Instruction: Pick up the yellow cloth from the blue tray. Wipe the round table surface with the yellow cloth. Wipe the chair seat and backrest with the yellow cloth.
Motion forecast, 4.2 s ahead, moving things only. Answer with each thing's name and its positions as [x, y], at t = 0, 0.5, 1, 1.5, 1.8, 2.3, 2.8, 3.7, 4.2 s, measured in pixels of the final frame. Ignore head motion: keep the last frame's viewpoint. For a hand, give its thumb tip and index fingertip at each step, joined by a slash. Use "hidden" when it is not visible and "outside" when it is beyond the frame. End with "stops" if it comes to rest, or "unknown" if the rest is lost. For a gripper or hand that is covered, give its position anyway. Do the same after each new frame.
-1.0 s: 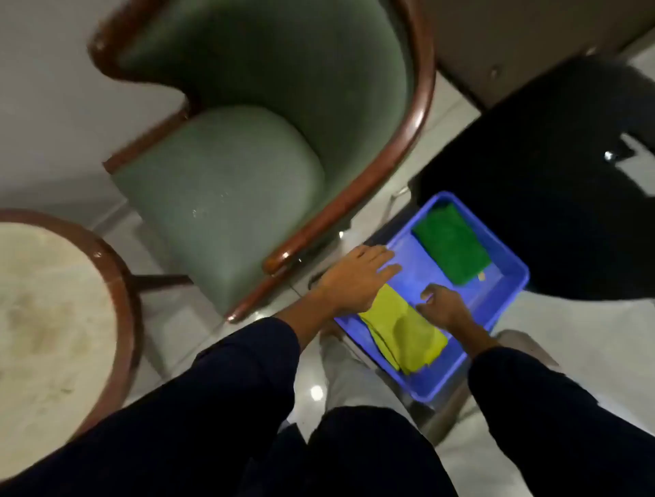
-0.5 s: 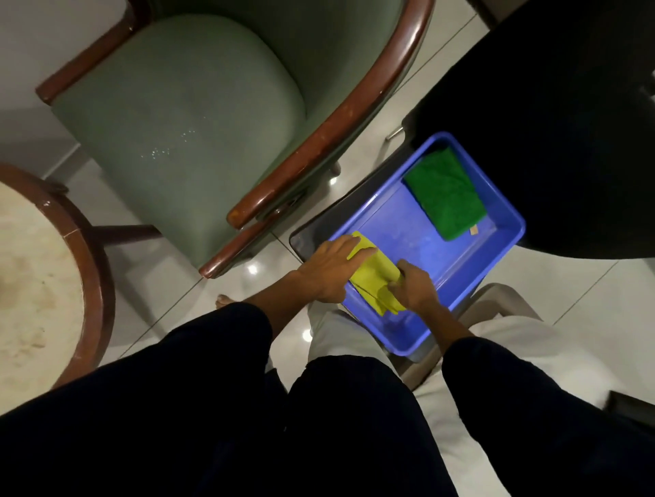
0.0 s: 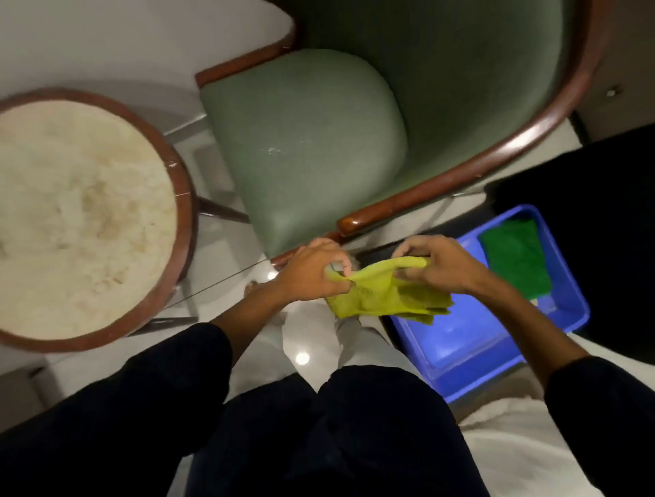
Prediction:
yellow cloth: [389, 291] [181, 230] [165, 186] [117, 160] [178, 183] [287, 116] [296, 152] [294, 181] [365, 86]
left hand: [349, 286]/[346, 277] [156, 249]/[153, 230] [107, 210]/[88, 197] [98, 208]/[84, 197] [101, 206]/[86, 199] [184, 148]/[177, 134] [199, 149]/[186, 135] [279, 178]/[269, 195] [358, 71]/[358, 58]
right hand: [398, 278]/[395, 266] [204, 205]/[206, 186] [148, 178]/[188, 160] [102, 173]/[96, 148] [163, 190]/[165, 165] [290, 107]/[309, 80] [282, 143]/[306, 125] [308, 177]/[340, 173] [373, 78]/[390, 70]

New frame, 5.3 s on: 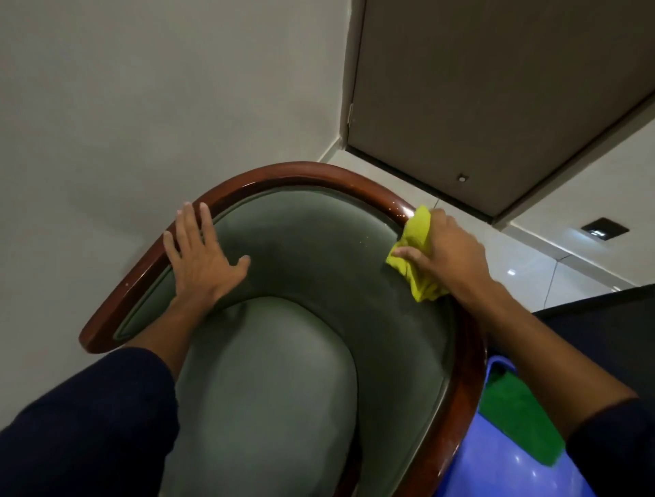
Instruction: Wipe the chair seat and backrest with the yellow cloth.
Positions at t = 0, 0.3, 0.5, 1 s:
yellow cloth: [418, 256] [382, 212] [321, 176] [388, 243]
left hand: [249, 257]/[201, 205] [252, 259]/[201, 205] [251, 262]/[202, 207] [244, 271]/[198, 219]
right hand: [393, 249]/[428, 216] [353, 203]/[381, 178] [283, 183]/[294, 153] [368, 267]/[359, 230]

